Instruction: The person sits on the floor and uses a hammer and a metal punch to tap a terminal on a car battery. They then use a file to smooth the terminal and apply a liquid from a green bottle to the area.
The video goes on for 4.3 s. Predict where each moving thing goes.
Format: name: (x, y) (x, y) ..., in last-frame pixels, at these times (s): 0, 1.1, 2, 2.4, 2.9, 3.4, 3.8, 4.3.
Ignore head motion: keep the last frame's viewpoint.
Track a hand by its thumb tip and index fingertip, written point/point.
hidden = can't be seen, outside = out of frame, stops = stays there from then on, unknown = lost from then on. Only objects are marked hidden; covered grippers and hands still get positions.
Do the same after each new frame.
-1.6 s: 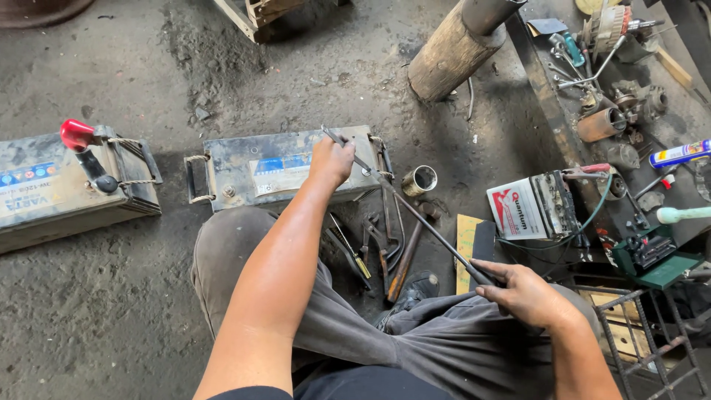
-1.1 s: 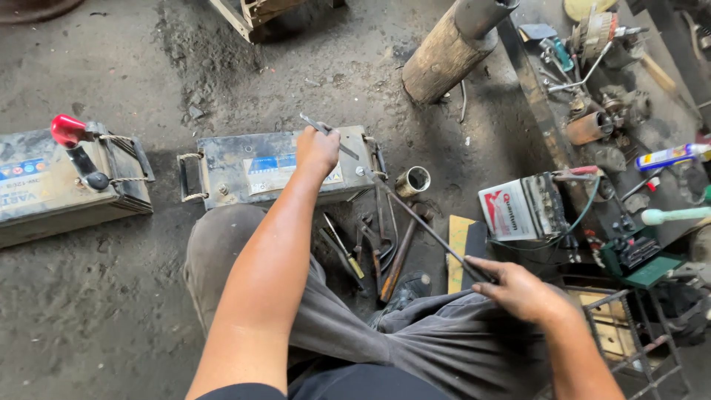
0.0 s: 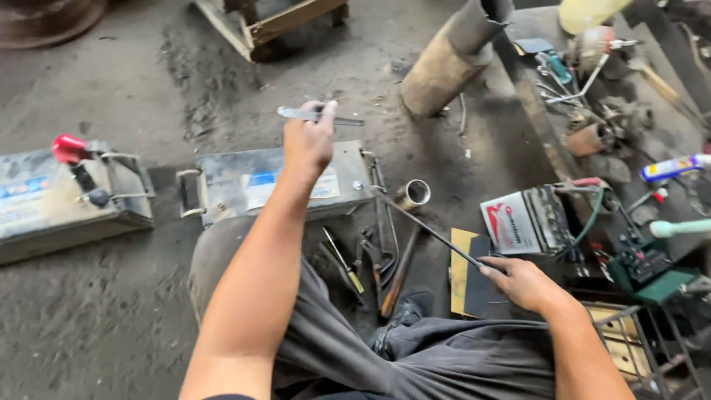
metal vernier caliper: (319, 117) (337, 116) (338, 129) (338, 130) (346, 123) (346, 122) hidden hidden
long file with black handle: (435, 234) (434, 242) (432, 234) (429, 234) (432, 235) (437, 231) (441, 227) (417, 68)
left hand: (332, 104)/(332, 110) (350, 108)/(349, 113) (351, 119)/(344, 127) (354, 121)/(347, 127) (358, 123)/(349, 135) (358, 120)/(351, 131) (362, 121)/(357, 116) (434, 178)/(420, 174)
right hand: (484, 271)/(479, 261) (472, 278)/(470, 266) (473, 271)/(471, 265) (472, 279)/(474, 269) (480, 286)/(482, 279) (484, 281)/(486, 273) (477, 275)/(482, 263) (435, 211)/(438, 179)

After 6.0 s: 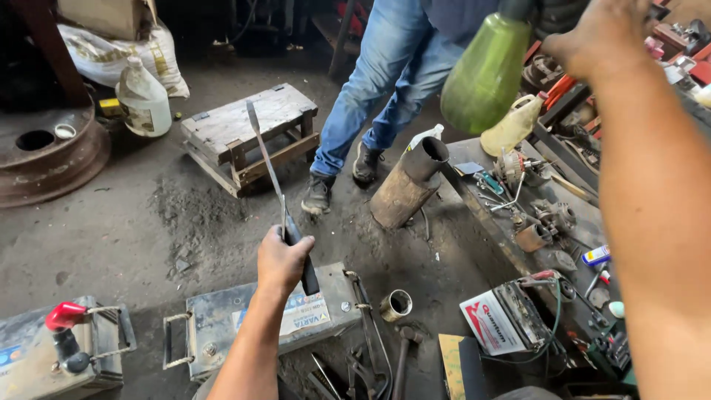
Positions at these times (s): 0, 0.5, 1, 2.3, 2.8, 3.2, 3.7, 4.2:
metal vernier caliper: (283, 219) (265, 208) (282, 288) hidden hidden hidden hidden hidden
long file with black handle: (279, 194) (275, 208) (271, 233) (263, 222) (266, 222) (268, 222) (265, 221) (278, 217)
green pump spray bottle: (489, 69) (464, 213) (441, 344) (410, 391) (414, 389) (424, 391) (426, 396) (447, 375)
left hand: (310, 240)/(294, 244) (297, 229)/(285, 230) (288, 220)/(281, 224) (277, 220)/(283, 234) (281, 221)/(287, 234) (282, 220)/(289, 234) (280, 221)/(287, 233) (293, 219)/(299, 229)

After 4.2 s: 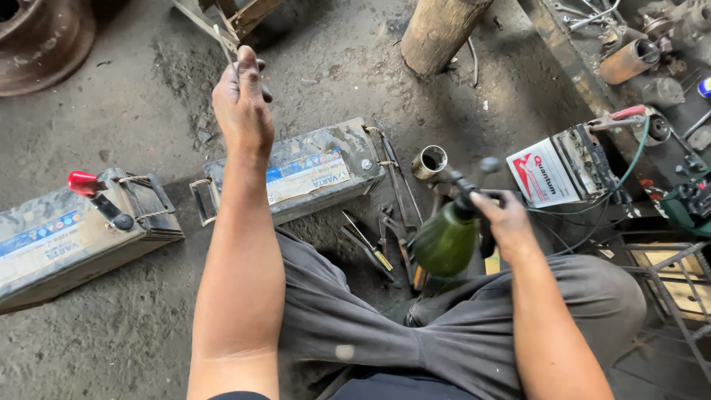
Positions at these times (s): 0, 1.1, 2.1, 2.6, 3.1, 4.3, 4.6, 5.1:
long file with black handle: (229, 56) (270, 56) (305, 53) (299, 64) (284, 59) (273, 45) (256, 49) (281, 58)
green pump spray bottle: (449, 236) (492, 153) (486, 156) stops
black-handled wire brush: (368, 254) (368, 254) (361, 240) (359, 242) (382, 179) (372, 161) (383, 165) (368, 163)
left hand: (244, 54)/(268, 73) (285, 46)/(291, 76) (320, 42)/(319, 76) (309, 51)/(315, 75) (295, 49)/(303, 81) (286, 42)/(296, 71) (268, 43)/(291, 71) (284, 43)/(300, 72)
right hand: (475, 196)/(481, 198) (514, 156)/(523, 161) (364, 270)/(371, 269) (376, 259)/(383, 254) (399, 200)/(399, 186) (388, 190)/(387, 173) (400, 188)/(397, 172) (384, 187)/(385, 171)

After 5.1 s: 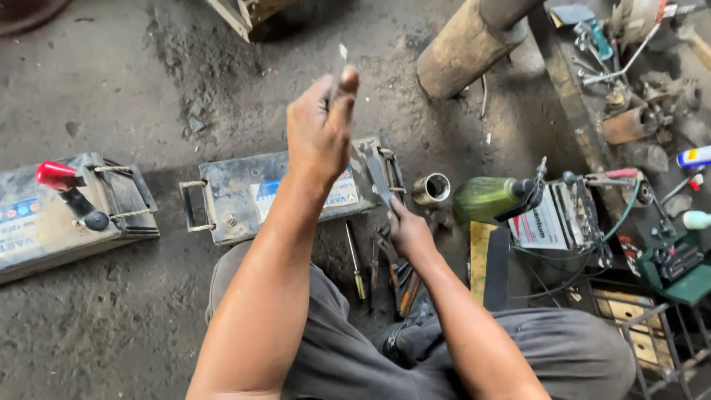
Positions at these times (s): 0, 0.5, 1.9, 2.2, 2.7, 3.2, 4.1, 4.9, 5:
long file with black handle: (337, 78) (335, 79) (337, 69) (333, 61) (304, 62) (334, 68) (332, 67) (309, 70) (297, 70)
black-handled wire brush: (380, 182) (406, 181) (364, 178) (372, 191) (360, 191) (363, 186) (389, 164) (386, 165) (399, 140)
left hand: (349, 65)/(351, 94) (351, 70)/(342, 100) (344, 64)/(327, 105) (347, 61)/(329, 104) (320, 59)/(332, 91) (347, 60)/(332, 101) (340, 67)/(350, 87) (321, 65)/(335, 83) (317, 66)/(332, 79)
right hand: (393, 211)/(395, 192) (413, 207)/(414, 190) (396, 210)/(394, 191) (408, 227)/(402, 206) (404, 216)/(401, 199) (397, 206)/(395, 188) (387, 186)/(392, 173) (389, 188)/(397, 176) (404, 172)/(408, 157)

